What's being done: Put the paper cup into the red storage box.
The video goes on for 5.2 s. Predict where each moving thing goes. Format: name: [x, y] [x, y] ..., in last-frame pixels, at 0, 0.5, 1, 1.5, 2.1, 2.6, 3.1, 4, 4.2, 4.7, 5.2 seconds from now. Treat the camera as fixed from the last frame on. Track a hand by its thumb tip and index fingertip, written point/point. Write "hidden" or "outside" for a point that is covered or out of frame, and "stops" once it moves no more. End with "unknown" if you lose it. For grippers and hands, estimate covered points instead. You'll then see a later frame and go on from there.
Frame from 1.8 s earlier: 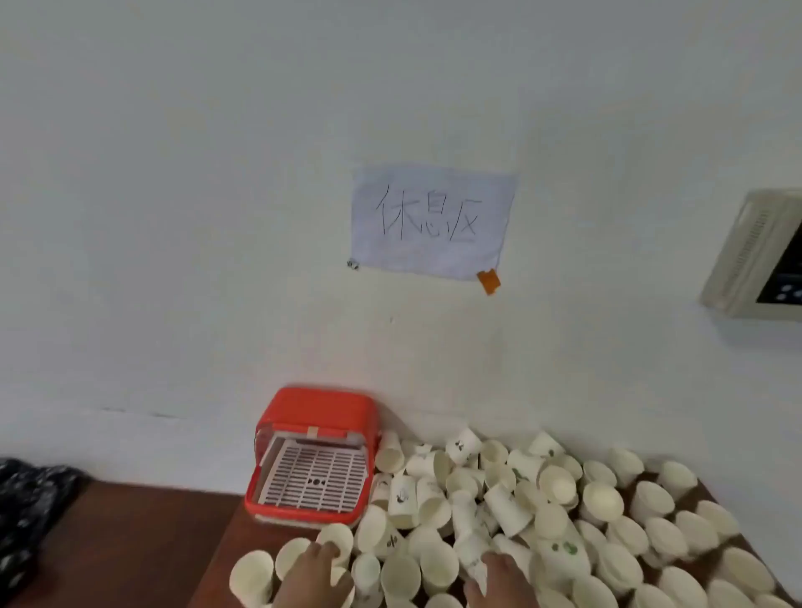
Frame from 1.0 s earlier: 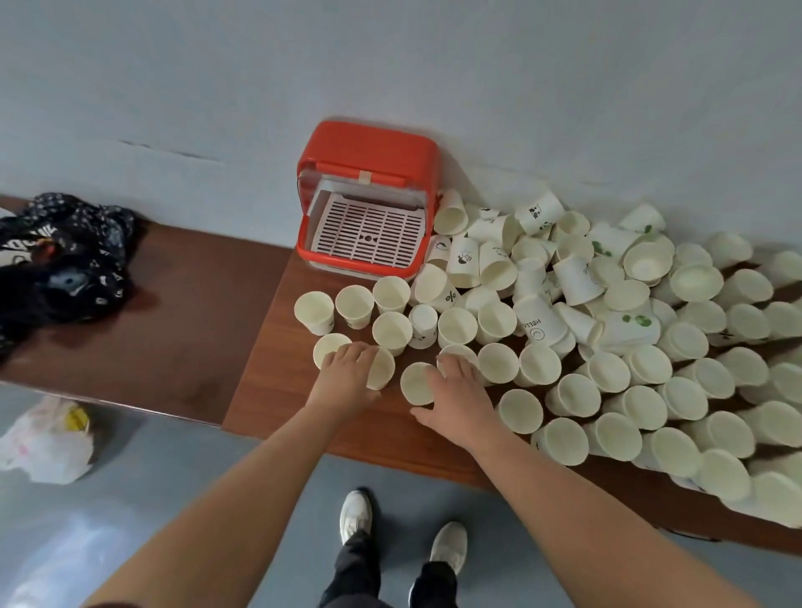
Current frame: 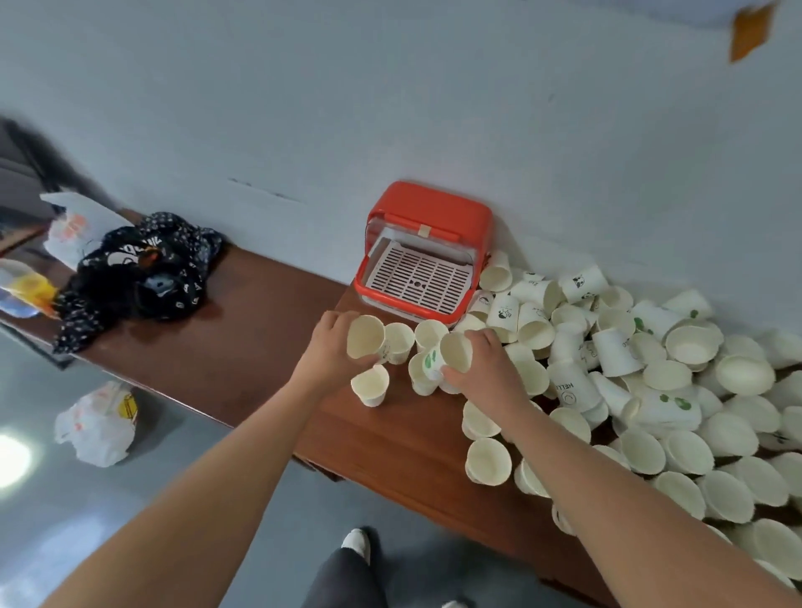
white paper cup: [366, 337] [362, 259] [384, 274] [369, 266] hidden hidden hidden hidden hidden hidden hidden
paper cup with green print: [449, 355] [419, 273] [419, 271] [387, 251] [380, 272] [380, 270] [380, 270] hidden hidden hidden hidden
white paper cup: [360, 338] [360, 338] [360, 338] [360, 338] [360, 338] [360, 338] [365, 338] [378, 260] [382, 270] [372, 264] hidden
paper cup with green print: [397, 341] [397, 341] [397, 341] [397, 341] [397, 341] [397, 341] [391, 338] [418, 269] [416, 258] [384, 249] [375, 264]
left hand: [381, 356]/[359, 313] [371, 273]/[356, 245] [382, 293]/[380, 265] [369, 247]/[373, 252] [367, 275]/[377, 262] [337, 325]/[348, 304] [361, 356]/[371, 321] [382, 271]/[381, 245] [383, 286]/[385, 260] [367, 258]/[371, 251] [367, 271]/[373, 256]
right hand: [442, 368]/[463, 336] [412, 280]/[439, 260] [410, 276]/[436, 262] [379, 258]/[401, 239] [375, 286]/[388, 260] [392, 333]/[402, 306] [388, 349]/[392, 314] [412, 279]/[435, 257] [411, 268]/[436, 248] [375, 258]/[395, 241] [371, 280]/[386, 253]

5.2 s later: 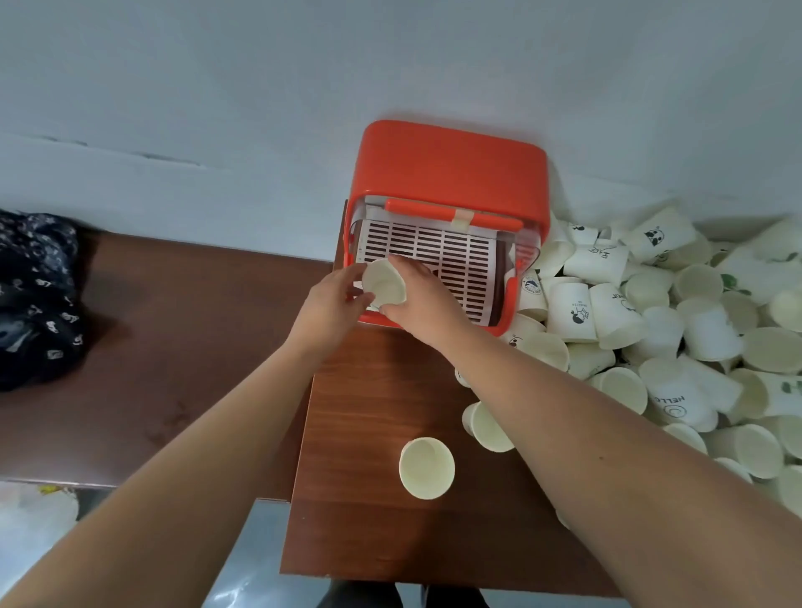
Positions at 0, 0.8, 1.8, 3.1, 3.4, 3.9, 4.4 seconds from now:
paper cup with green print: [383, 283] [396, 305] hidden hidden hidden hidden hidden
white paper cup: [426, 468] [429, 465] [369, 312] hidden hidden hidden hidden
paper cup with black print: [489, 426] [492, 419] [478, 338] [383, 282] stops
left hand: [369, 294]/[369, 262] [453, 490]/[425, 417] [397, 344]/[357, 281] [367, 299]/[369, 262] [371, 306]/[356, 271] [466, 408]/[457, 353] [492, 398]/[482, 343]
right hand: [380, 307]/[389, 253] [493, 460]/[519, 398] [478, 378]/[508, 315] [371, 306]/[391, 252] [386, 316]/[411, 268] [526, 439]/[554, 399] [516, 422]/[547, 392]

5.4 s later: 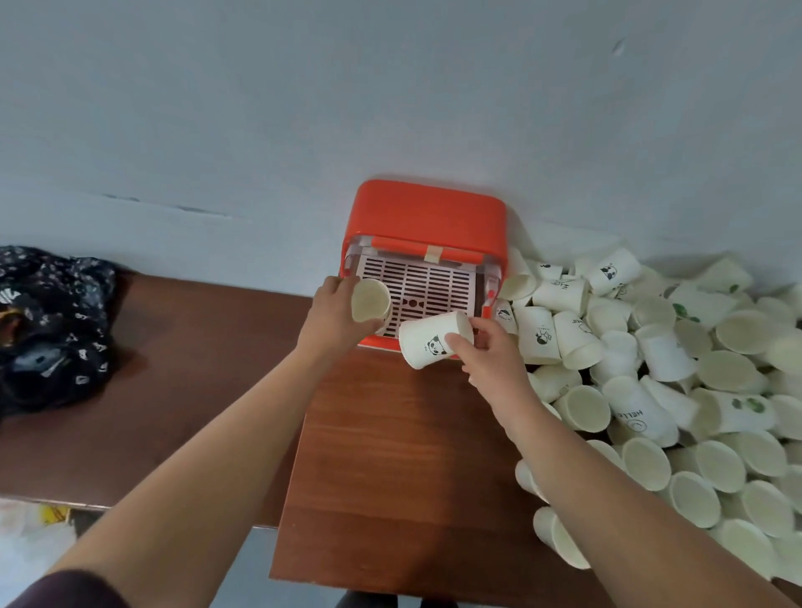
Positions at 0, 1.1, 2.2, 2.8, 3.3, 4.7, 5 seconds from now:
paper cup with panda print: [435, 338] [357, 286] [368, 306] [368, 306] [368, 306] hidden hidden
paper cup with black print: hidden hidden hidden [519, 386] [474, 373] [373, 308] hidden
white paper cup: [533, 408] [533, 408] [533, 408] [548, 426] [558, 400] [392, 286] [379, 296]
left hand: [385, 322]/[360, 279] [367, 313]/[353, 261] [382, 386]/[377, 370] [521, 410]/[499, 357] [488, 392]/[452, 353] [357, 297]/[355, 286] [371, 296]/[373, 287]
right hand: [450, 334]/[461, 317] [379, 287]/[381, 264] [502, 373]/[507, 350] [531, 455]/[551, 412] [538, 415]/[551, 371] [390, 308]/[413, 269] [381, 323]/[389, 278]

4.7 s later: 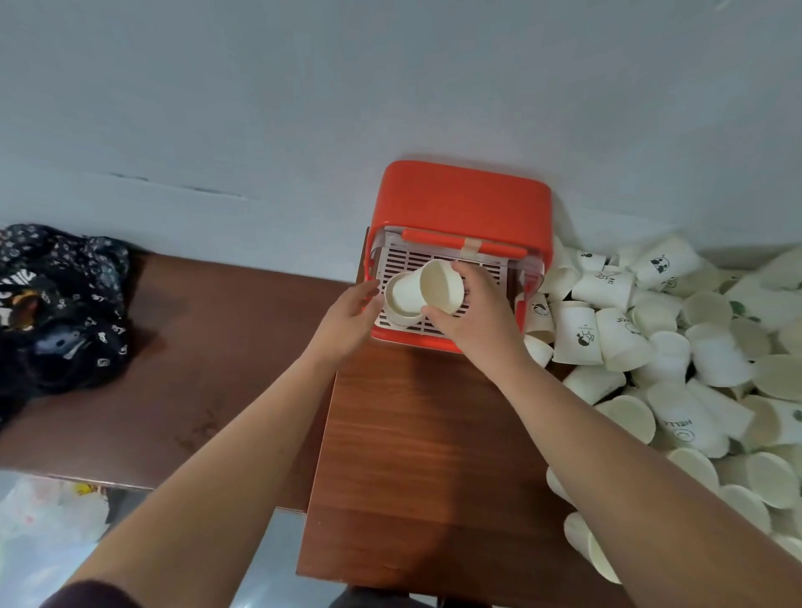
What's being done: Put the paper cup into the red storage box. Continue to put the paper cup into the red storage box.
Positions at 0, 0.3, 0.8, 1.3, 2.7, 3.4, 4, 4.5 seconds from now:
white paper cup: [429, 288] [411, 296] [396, 301] [419, 323] [419, 323] hidden hidden hidden
white paper cup: [591, 547] [591, 547] [591, 547] [591, 547] [384, 341] [397, 296] [385, 305] hidden
paper cup with black print: [582, 485] [582, 485] [582, 485] [582, 485] [497, 359] [462, 277] [414, 278] [404, 287]
left hand: [386, 295]/[381, 279] [400, 294]/[401, 281] [387, 295]/[382, 274] [466, 424]/[462, 418] [406, 367]/[369, 310] [394, 328]/[384, 273] [383, 296]/[392, 267] [378, 272]/[390, 266]
right hand: [423, 309]/[448, 265] [410, 322]/[419, 272] [400, 325]/[421, 289] [595, 467]/[607, 436] [508, 408]/[541, 350] [458, 292]/[493, 257] [396, 297]/[428, 251] [392, 306]/[416, 262]

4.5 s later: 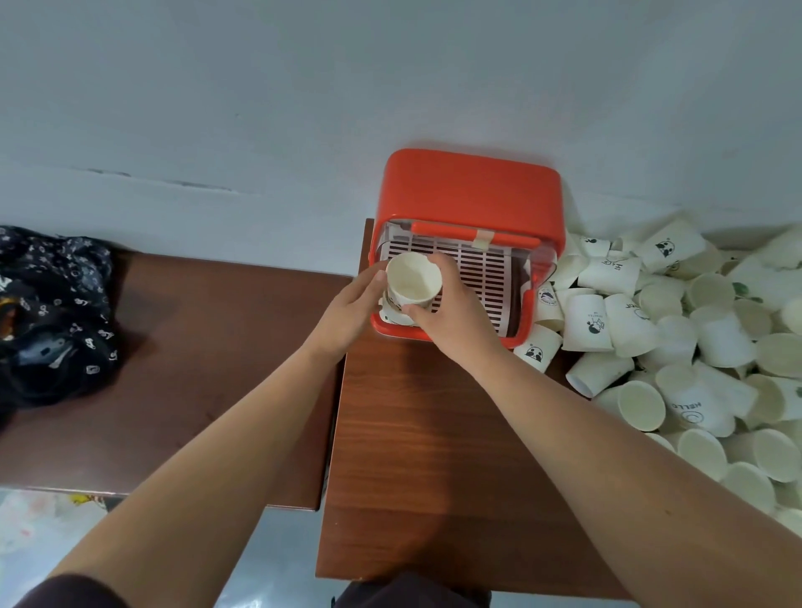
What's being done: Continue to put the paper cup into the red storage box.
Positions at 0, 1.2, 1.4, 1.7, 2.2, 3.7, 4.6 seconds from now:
paper cup with panda print: [539, 347] [539, 347] [538, 349] [547, 360] [552, 402] [467, 311] hidden
white paper cup: [633, 405] [633, 405] [632, 401] [629, 404] [611, 403] [511, 297] [454, 308]
left hand: [390, 268]/[399, 260] [553, 382]/[532, 357] [560, 374]/[505, 349] [558, 373]/[527, 365] [571, 426]/[526, 372] [475, 338]/[451, 299] [437, 307]/[395, 271]
right hand: [404, 302]/[427, 256] [620, 418]/[650, 389] [622, 419]/[645, 384] [626, 424]/[639, 394] [609, 409]/[609, 361] [507, 308]/[526, 268] [464, 330]/[467, 281]

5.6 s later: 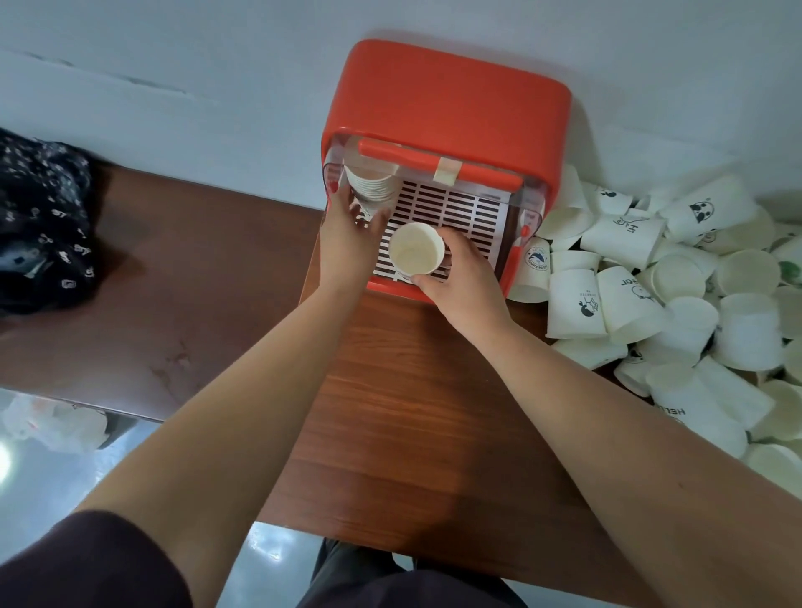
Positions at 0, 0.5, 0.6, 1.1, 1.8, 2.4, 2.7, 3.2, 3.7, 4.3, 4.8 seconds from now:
white paper cup: [416, 249] [398, 248] [403, 252] [403, 252] [403, 252] [403, 252] [403, 252] [403, 252] [403, 252] hidden hidden
paper cup with panda print: [576, 303] [576, 303] [576, 303] [576, 303] [598, 304] [498, 346] [428, 351] [383, 329] [385, 236] [383, 253] hidden
paper cup with black print: [630, 303] [630, 303] [630, 303] [630, 303] [645, 318] [505, 400] [507, 355] [480, 359] [468, 309] [414, 233] [395, 252]
left hand: [387, 206]/[359, 180] [377, 246]/[368, 224] [368, 247]/[364, 232] [567, 360]/[541, 328] [568, 368]/[592, 300] [491, 392]/[498, 314] [449, 380]/[427, 325] [405, 355]/[372, 295] [403, 266]/[368, 198] [345, 271]/[361, 224] [370, 267]/[374, 231]
right hand: [412, 276]/[435, 228] [398, 276]/[420, 232] [430, 277]/[449, 238] [632, 360]/[656, 331] [618, 340]/[618, 324] [523, 377]/[523, 379] [513, 386]/[517, 385] [467, 388]/[501, 327] [451, 329]/[491, 281] [398, 246]/[440, 209] [390, 283]/[422, 220]

